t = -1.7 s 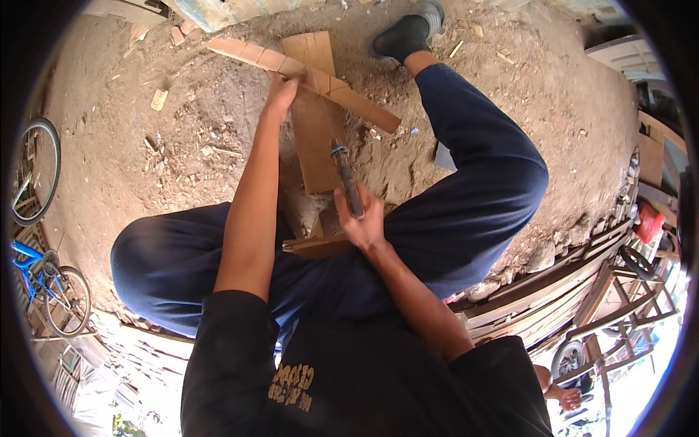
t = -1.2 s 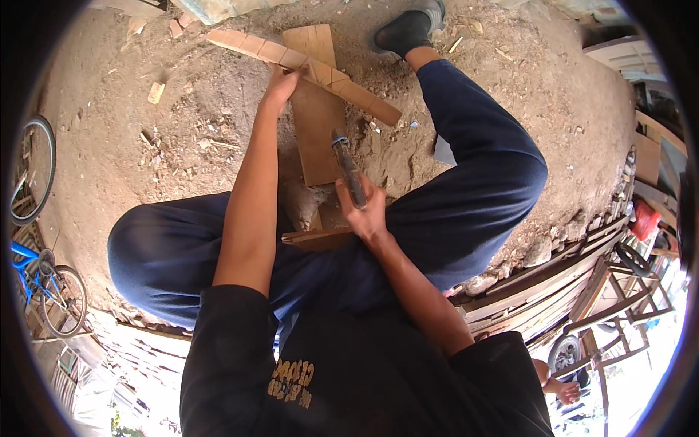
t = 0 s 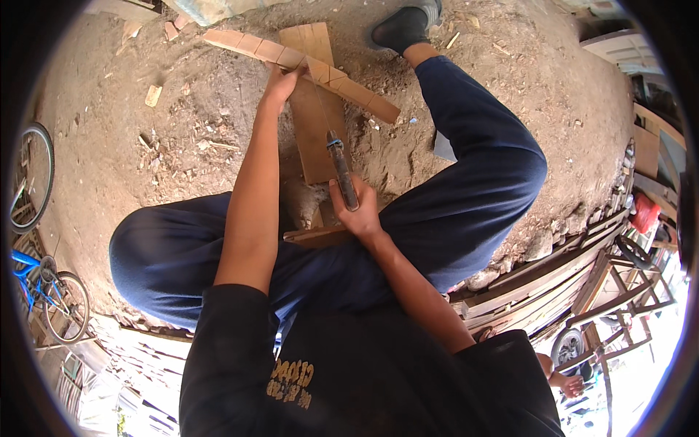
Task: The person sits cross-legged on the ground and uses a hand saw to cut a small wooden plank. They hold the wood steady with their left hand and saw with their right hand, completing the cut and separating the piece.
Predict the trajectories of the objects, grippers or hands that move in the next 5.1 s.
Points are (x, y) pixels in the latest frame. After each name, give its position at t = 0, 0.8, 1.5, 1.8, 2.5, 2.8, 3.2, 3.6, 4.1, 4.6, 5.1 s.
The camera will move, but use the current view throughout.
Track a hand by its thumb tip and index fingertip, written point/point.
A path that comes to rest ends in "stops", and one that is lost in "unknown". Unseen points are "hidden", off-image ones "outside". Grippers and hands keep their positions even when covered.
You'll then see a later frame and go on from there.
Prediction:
hand saw with dark handle: (331, 135) (331, 127) (337, 151) (347, 139) (354, 179) (356, 178) (347, 178) (344, 173) stops
long notched wooden plank: (306, 66) (307, 64) (308, 63) (309, 66) (294, 75) (304, 73) (292, 77) stops
left hand: (309, 64)/(286, 59) (313, 62)/(283, 57) (288, 45)/(285, 57) (284, 47)/(283, 58) (271, 54)/(272, 70) (277, 53)/(277, 71) (274, 60)/(274, 70) (270, 62)/(274, 71) (278, 58)/(280, 69) (293, 63)/(237, 62) (290, 68)/(252, 69)
right hand: (333, 182)/(338, 189) (331, 174)/(338, 186) (339, 207)/(345, 216) (347, 194)/(353, 206) (371, 247)/(377, 257) (371, 245)/(378, 254) (363, 245)/(369, 251) (360, 237)/(368, 247) (359, 233)/(366, 243) stops

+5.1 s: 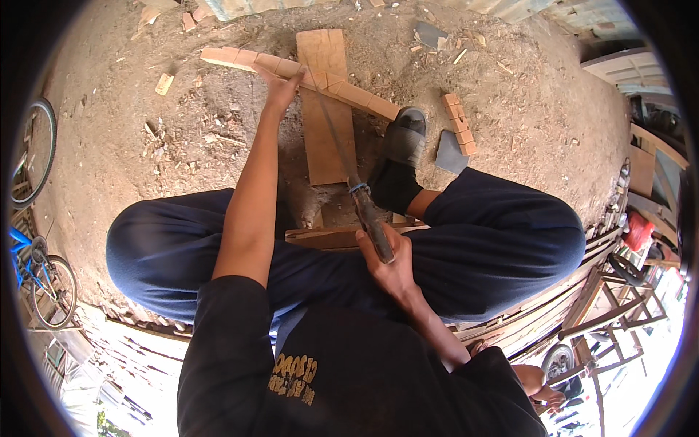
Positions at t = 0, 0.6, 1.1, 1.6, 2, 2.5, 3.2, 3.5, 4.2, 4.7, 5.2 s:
left hand: (304, 70)/(266, 68) (304, 71)/(250, 71) (307, 66)/(254, 65) (307, 66)/(252, 66) (304, 68)/(253, 66) (301, 66)/(262, 63) (301, 68)/(296, 77) stops

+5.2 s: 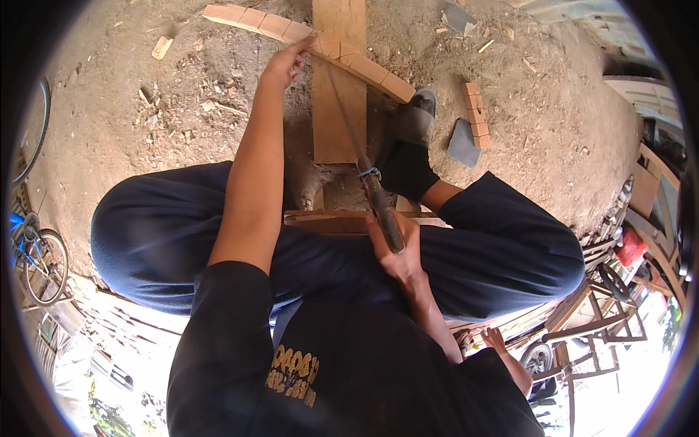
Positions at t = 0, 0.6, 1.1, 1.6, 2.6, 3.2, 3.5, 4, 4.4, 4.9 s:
hand saw with dark handle: (362, 158) (361, 156) (360, 155) (360, 150) (348, 148) (340, 89) (337, 93) (338, 88) (335, 84) (340, 79)
long notched wooden plank: (313, 42) (313, 42) (313, 44) (312, 32) (312, 28) (312, 30) (306, 30) (305, 27) (306, 27) (311, 27)
left hand: (315, 35)/(310, 47) (314, 34)/(308, 49) (313, 32)/(308, 46) (306, 20)/(301, 33) (311, 18)/(310, 28) (313, 23)/(304, 31) stops
right hand: (369, 219)/(375, 227) (368, 217)/(374, 224) (368, 215)/(375, 224) (368, 213)/(373, 219) (357, 225)/(364, 237) (342, 143)/(348, 153) (340, 143)/(346, 152) (342, 141)/(348, 152) (339, 135)/(344, 146) (344, 132)/(349, 144)

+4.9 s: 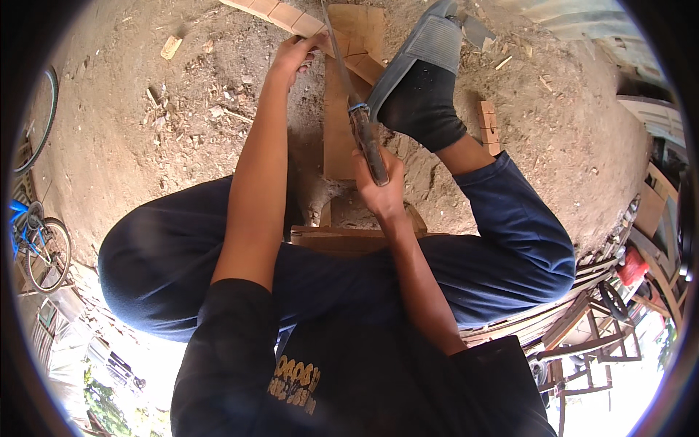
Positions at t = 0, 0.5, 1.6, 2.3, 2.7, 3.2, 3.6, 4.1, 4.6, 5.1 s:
hand saw with dark handle: (353, 97) (355, 109) (352, 111) (350, 102) (348, 101) (351, 111) (352, 110) (353, 120) (347, 122) (361, 163)
right hand: (355, 154)/(359, 166) (358, 168)/(362, 177) (357, 171)/(359, 175) (354, 160)/(358, 171) (353, 163)/(356, 170) (355, 171)/(359, 176) (358, 173)/(359, 179) (359, 183)/(362, 188) (355, 186)/(356, 193) (367, 230)/(372, 236)

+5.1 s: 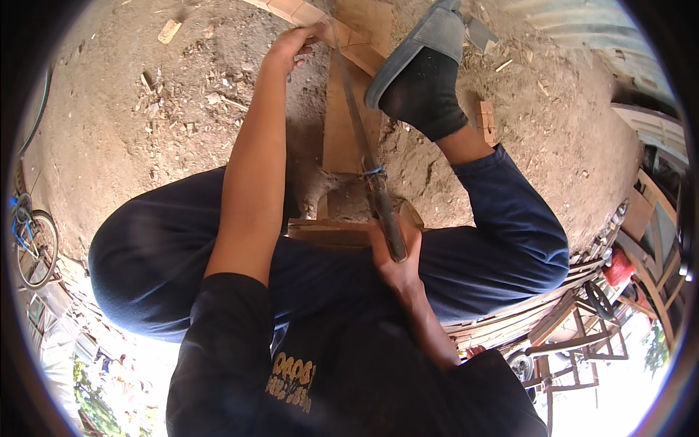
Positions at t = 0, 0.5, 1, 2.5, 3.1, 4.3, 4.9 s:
hand saw with dark handle: (367, 156) (367, 143) (371, 158) (363, 139) (366, 137) (366, 134) (364, 142)
left hand: (328, 24)/(319, 32) (328, 25)/(318, 34) (326, 22)/(314, 29) (324, 24)/(315, 31) (324, 24)/(318, 34) (324, 25)/(318, 36) (307, 3)/(306, 17)
right hand: (371, 223)/(375, 230) (370, 213)/(373, 216) (377, 223)/(380, 227) (369, 203)/(371, 212) (370, 202)/(372, 208) (369, 194)/(371, 203) (366, 200)/(369, 207)

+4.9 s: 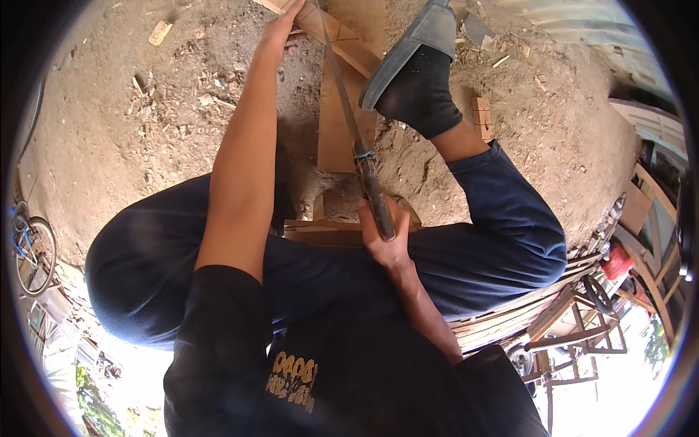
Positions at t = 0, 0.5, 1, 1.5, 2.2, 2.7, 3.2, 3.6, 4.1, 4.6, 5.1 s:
hand saw with dark handle: (358, 142) (352, 120) (346, 112) (351, 112) (344, 99) (344, 100) (336, 71) (339, 77) (343, 96) (344, 90) (333, 63)
left hand: (298, 1)/(298, 15) outside/(275, 15) outside/(268, 15) outside/(266, 17) outside/(269, 7) outside/(273, 11) outside/(274, 12) outside/(270, 12) outside/(268, 14) stops
right hand: (362, 201)/(365, 208) (354, 183)/(355, 187) (348, 168)/(350, 178) (353, 170)/(355, 178) (349, 161)/(350, 163) (346, 154)/(348, 160) (342, 135)/(342, 141) (344, 140)/(343, 144) (347, 150)/(346, 151) (346, 146)/(345, 148) (337, 130)/(337, 132)

